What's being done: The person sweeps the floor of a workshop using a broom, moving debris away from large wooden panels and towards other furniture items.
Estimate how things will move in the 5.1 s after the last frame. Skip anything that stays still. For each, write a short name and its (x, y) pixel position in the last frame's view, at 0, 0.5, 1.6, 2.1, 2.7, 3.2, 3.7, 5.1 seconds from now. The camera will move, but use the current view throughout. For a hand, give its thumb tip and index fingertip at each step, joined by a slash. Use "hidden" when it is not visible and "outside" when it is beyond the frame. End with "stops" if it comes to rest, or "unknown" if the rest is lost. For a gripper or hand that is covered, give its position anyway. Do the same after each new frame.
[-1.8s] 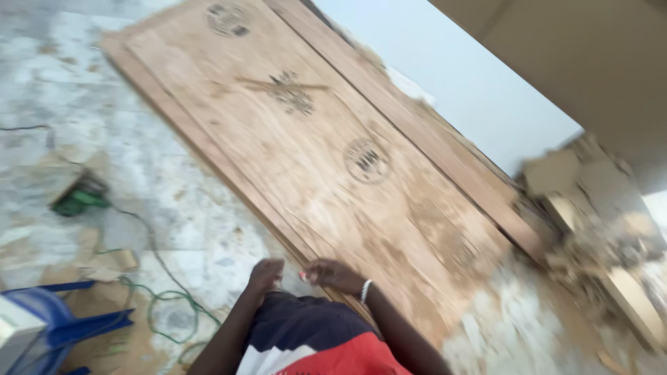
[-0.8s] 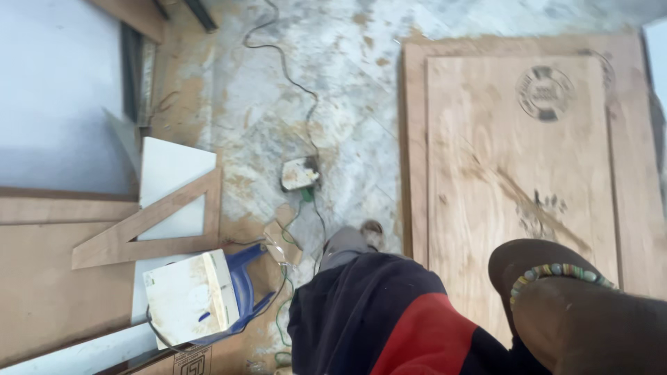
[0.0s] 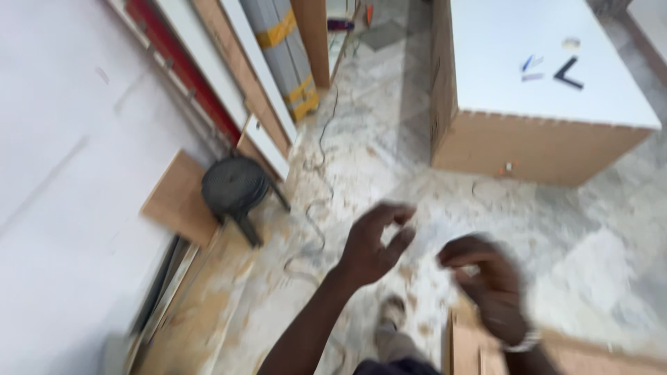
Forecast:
left hand: (410, 235)/(409, 213) (383, 187)/(383, 188) (387, 19)/(384, 22) outside outside outside outside outside
right hand: (452, 277)/(452, 271) (379, 178)/(381, 176) (394, 16)/(386, 17) outside outside outside outside outside

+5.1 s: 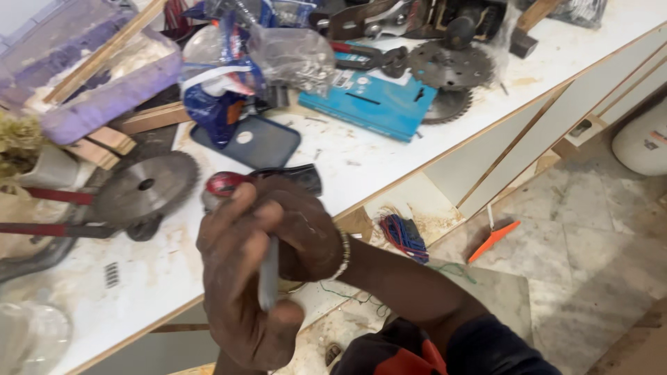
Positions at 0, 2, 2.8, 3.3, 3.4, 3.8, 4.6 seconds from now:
thin grey pen-like tool: (269, 271) (535, 67) (544, 44) (583, 36) outside (526, 9) (335, 35)
left hand: (283, 304)/(266, 238) outside outside outside (523, 52)/(545, 4) (405, 85)/(398, 46) (441, 125)/(396, 84)
right hand: (245, 249)/(249, 211) (503, 61)/(501, 21) (506, 65)/(501, 30) (523, 52)/(513, 15) outside (486, 55)/(473, 11) (346, 70)/(326, 42)

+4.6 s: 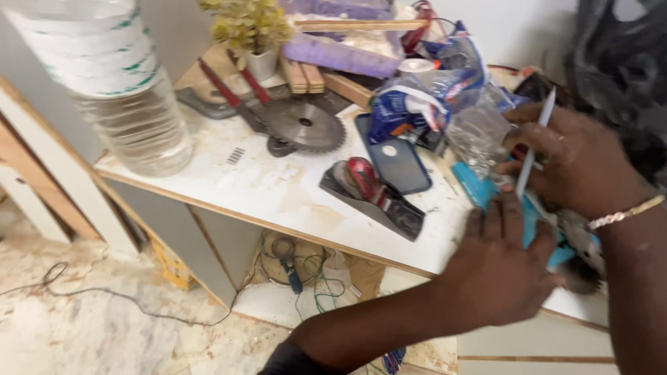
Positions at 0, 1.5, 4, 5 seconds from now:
thin grey pen-like tool: (535, 146) (495, 113) hidden outside
black plastic bag: (625, 68) (625, 68) hidden outside
left hand: (558, 284)/(547, 220) (541, 271)/(535, 231) outside outside
right hand: (512, 175)/(519, 144) (473, 131)/(486, 98) unknown

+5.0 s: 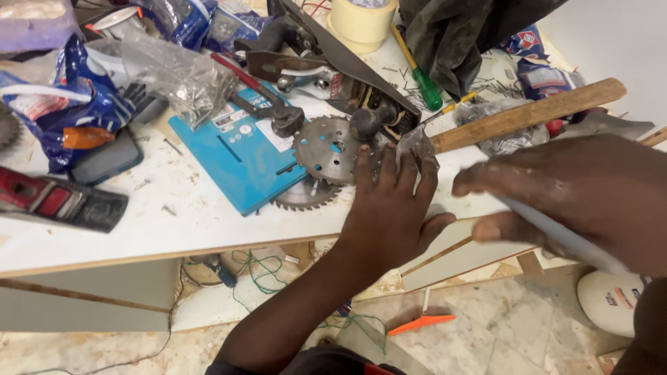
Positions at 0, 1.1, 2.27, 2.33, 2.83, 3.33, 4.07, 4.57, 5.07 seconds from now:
thin grey pen-like tool: (558, 231) (420, 132) (492, 238) (530, 249) (583, 207) (577, 215) outside outside outside
left hand: (453, 217)/(425, 160) (442, 229)/(444, 180) (426, 198)/(399, 162) (425, 193)/(395, 161) (399, 178)/(369, 156) (573, 220)/(537, 183) outside outside outside
right hand: (479, 231)/(468, 178) (398, 129)/(409, 106) (468, 227)/(477, 207) (511, 230)/(515, 209) (544, 204)/(578, 173) (551, 215)/(581, 189) outside outside outside

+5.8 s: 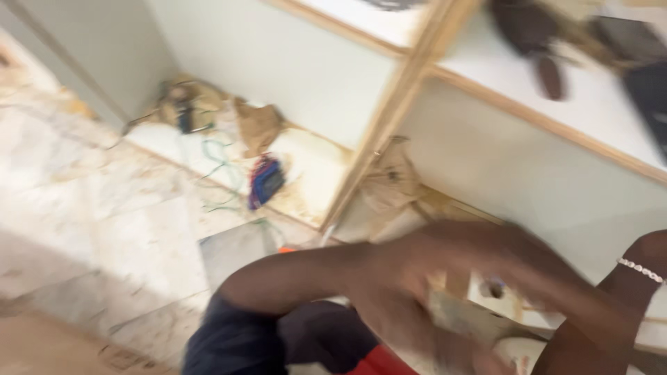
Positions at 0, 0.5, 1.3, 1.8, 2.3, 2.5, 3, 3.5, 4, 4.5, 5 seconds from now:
thin grey pen-like tool: (471, 134) (257, 47) outside outside outside outside outside outside outside outside outside
left hand: (493, 323)/(511, 288) (124, 267)/(159, 235) outside outside outside outside outside outside outside outside outside
right hand: (634, 165)/(627, 155) (255, 34)/(273, 29) unknown

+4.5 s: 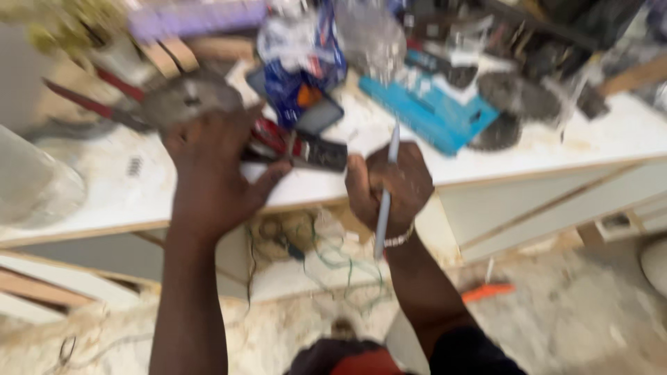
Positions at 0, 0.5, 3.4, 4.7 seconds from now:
thin grey pen-like tool: (387, 193) (402, 181) hidden hidden
purple plastic tray: (198, 17) hidden outside (208, 33)
left hand: (292, 167)/(262, 101) (289, 165)/(267, 138) (303, 14)/outside (331, 68)/(318, 12)
right hand: (355, 148)/(371, 181) (361, 141)/(387, 165) unknown

